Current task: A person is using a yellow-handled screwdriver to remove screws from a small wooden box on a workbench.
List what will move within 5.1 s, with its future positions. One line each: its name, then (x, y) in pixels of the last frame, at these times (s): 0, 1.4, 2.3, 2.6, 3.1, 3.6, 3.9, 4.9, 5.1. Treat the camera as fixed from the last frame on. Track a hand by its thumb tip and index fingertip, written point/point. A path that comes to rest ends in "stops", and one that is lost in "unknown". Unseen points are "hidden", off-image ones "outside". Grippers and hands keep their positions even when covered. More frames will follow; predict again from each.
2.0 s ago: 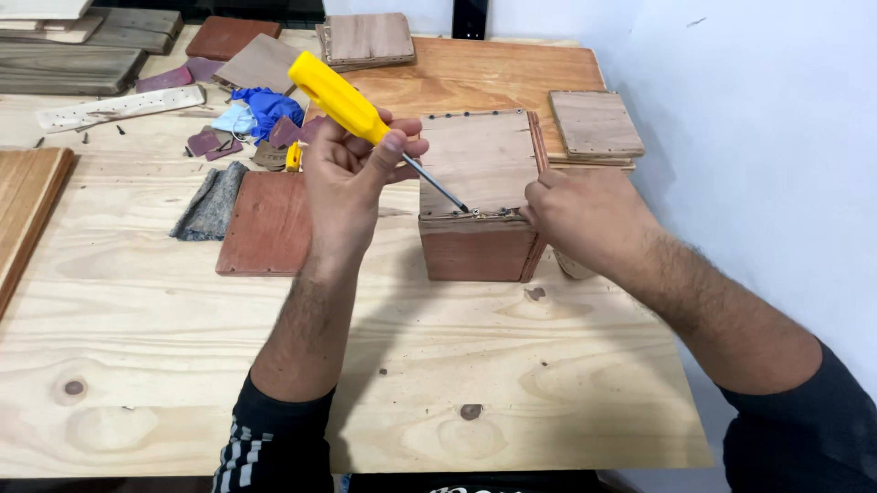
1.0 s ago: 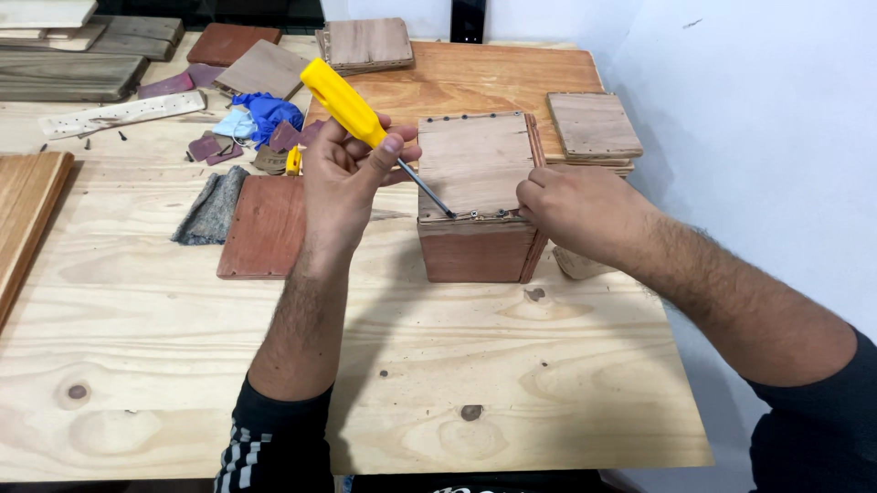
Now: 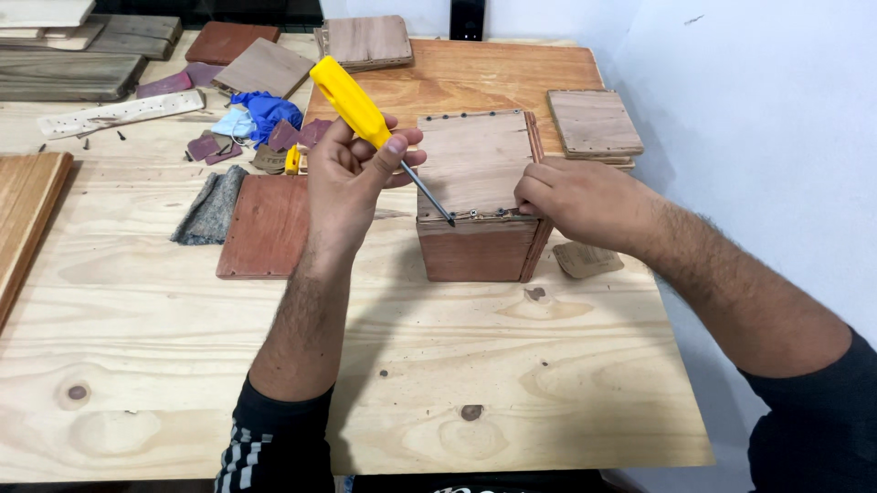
yellow-handled screwdriver: (373, 130) (551, 123) (520, 114) (507, 128) (515, 121) (519, 124) (524, 115) (510, 117) (517, 119)
left hand: (404, 140)/(392, 122) (518, 176)/(530, 126) (459, 167)/(460, 153) (466, 228)/(459, 180) stops
right hand: (526, 212)/(539, 201) (536, 101)/(592, 18) (495, 40)/(488, 48) outside/(498, 76) (506, 10)/(506, 94) outside/(508, 51) outside/(517, 66) (492, 17)/(498, 89) outside/(538, 54)

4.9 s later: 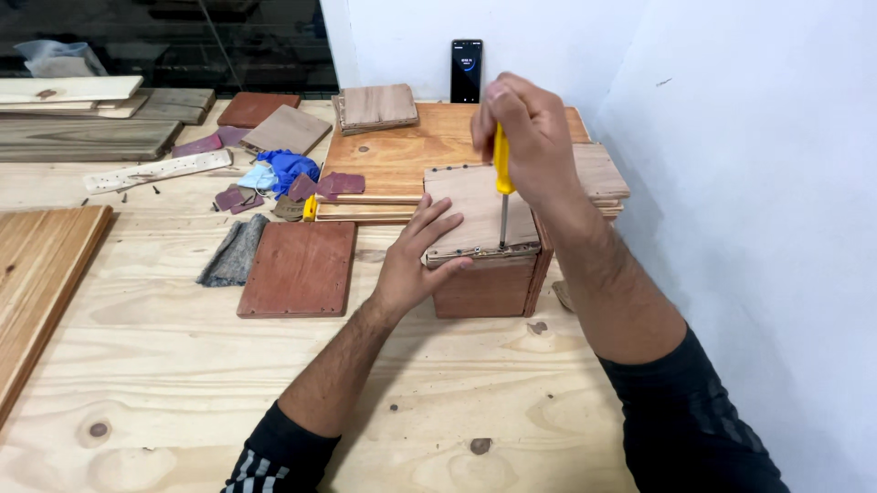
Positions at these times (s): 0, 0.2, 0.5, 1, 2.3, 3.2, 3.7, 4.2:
left hand: (470, 264)/(462, 221) (470, 265)/(462, 223) (469, 264)/(461, 222) (508, 181)/(535, 173) (528, 185)/(506, 183) (504, 179)/(519, 189) (503, 174)/(526, 153) (507, 178)/(530, 163)
right hand: (485, 100)/(492, 151) (503, 86)/(523, 125) (495, 138)/(503, 142) (525, 139)/(505, 124) (474, 161)/(511, 105) (513, 134)/(490, 103) (511, 140)/(501, 99) (511, 137)/(500, 100)

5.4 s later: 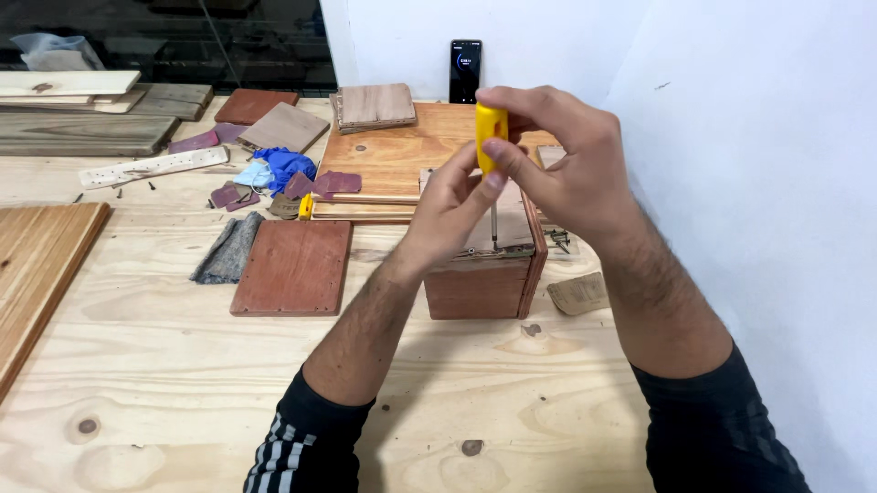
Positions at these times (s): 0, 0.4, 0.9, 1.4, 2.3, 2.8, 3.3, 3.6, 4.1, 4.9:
yellow-handled screwdriver: (492, 162) (494, 162) (471, 161) (392, 167) (462, 189) (465, 183) (464, 184) (437, 180) (458, 184) (450, 187)
left hand: (510, 175)/(505, 154) (508, 180)/(501, 161) (494, 183)/(473, 157) (414, 176)/(398, 165) (481, 212)/(472, 175) (480, 210)/(469, 177) (461, 198)/(475, 172) (464, 203)/(430, 203) (469, 210)/(450, 199) (470, 210)/(446, 197)
right hand: (481, 139)/(488, 96) (473, 142)/(495, 95) (527, 200)/(502, 158) (499, 238)/(491, 238) (475, 206)/(519, 114) (439, 174)/(435, 117) (447, 163)/(438, 106) (422, 182)/(404, 125) (421, 184)/(430, 139) (426, 185)/(432, 138)

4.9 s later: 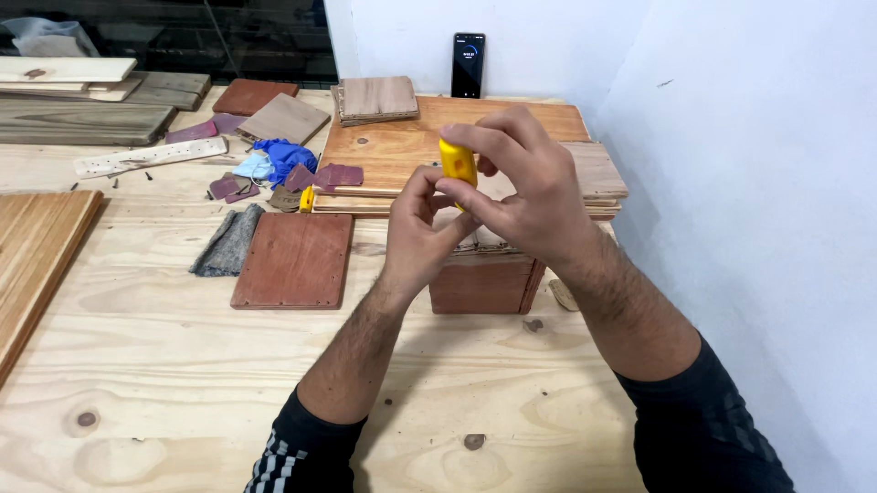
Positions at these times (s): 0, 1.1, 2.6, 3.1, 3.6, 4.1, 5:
yellow-handled screwdriver: (462, 181) (464, 176) (480, 181) (481, 179) (470, 172) (469, 182) (464, 177)
left hand: (479, 205)/(456, 190) (463, 193)/(468, 161) (483, 202)/(471, 159) (485, 204)/(471, 161) (469, 195)/(470, 167) (458, 191)/(482, 175) (454, 186)/(477, 185)
right hand: (438, 178)/(447, 130) (480, 156)/(468, 117) (506, 166)/(496, 132) (509, 162)/(497, 128) (459, 156)/(482, 112) (448, 164)/(451, 125) (472, 151)/(447, 120)

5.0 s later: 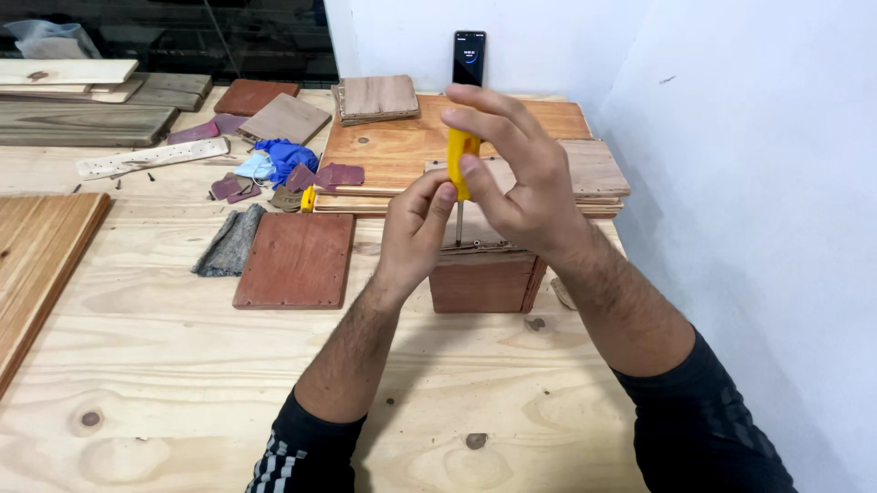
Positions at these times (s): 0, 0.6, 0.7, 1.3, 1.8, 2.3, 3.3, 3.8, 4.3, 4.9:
yellow-handled screwdriver: (462, 175) (462, 176) (461, 176) (462, 174) (462, 179) (414, 170) (357, 143) (360, 144) (367, 144) (379, 145)
left hand: (452, 185)/(475, 183) (467, 195)/(450, 186) (440, 187)/(466, 158) (470, 198)/(456, 178) (456, 192)/(462, 174) (448, 186)/(419, 172) (356, 154)/(372, 141) (352, 154)/(376, 139) (362, 156)/(382, 139) (365, 156)/(396, 138)
right hand: (469, 150)/(444, 119) (442, 158)/(452, 116) (456, 157)/(446, 110) (440, 155)/(454, 109) (450, 156)/(458, 127) (460, 239)/(466, 232) (447, 237)/(437, 235) (443, 240)/(450, 233) (439, 249)/(443, 222) (448, 236)/(432, 217)

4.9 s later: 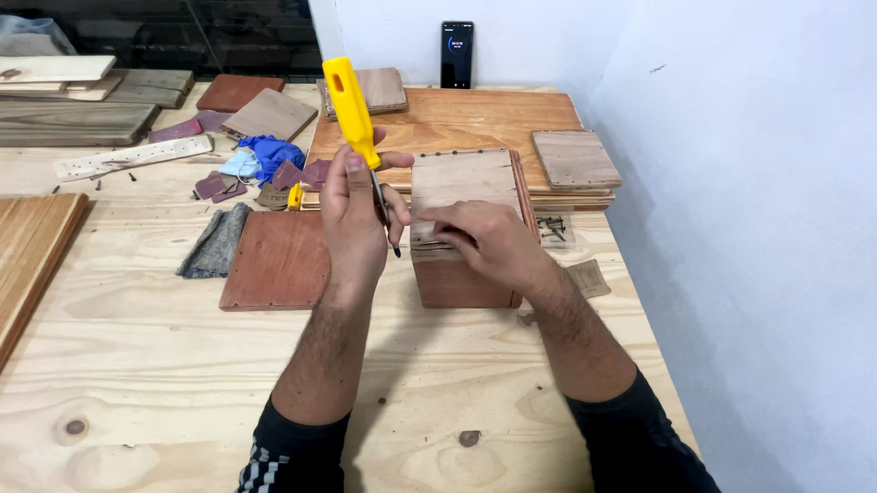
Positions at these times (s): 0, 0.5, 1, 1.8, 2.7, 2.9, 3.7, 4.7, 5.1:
yellow-handled screwdriver: (362, 144) (365, 147) (476, 182) (543, 214) (578, 194) (575, 193) (628, 174) (578, 142) (570, 141)
small wooden box: (473, 227) (473, 227) (473, 227) (471, 226) (423, 232) (434, 231) (468, 218) stops
left hand: (348, 156)/(380, 136) (350, 156)/(382, 139) (456, 197)/(464, 168) (539, 276)/(528, 234) (349, 175)/(345, 161) (403, 199)/(360, 167) (458, 243)/(466, 208) stops
right hand: (437, 235)/(420, 216) (518, 167)/(512, 137) (564, 146)/(566, 124) (528, 173)/(526, 144) (536, 202)/(530, 184) (548, 163)/(551, 158) (690, 129)/(682, 128) (571, 99)/(591, 51) (626, 54)/(583, 116)

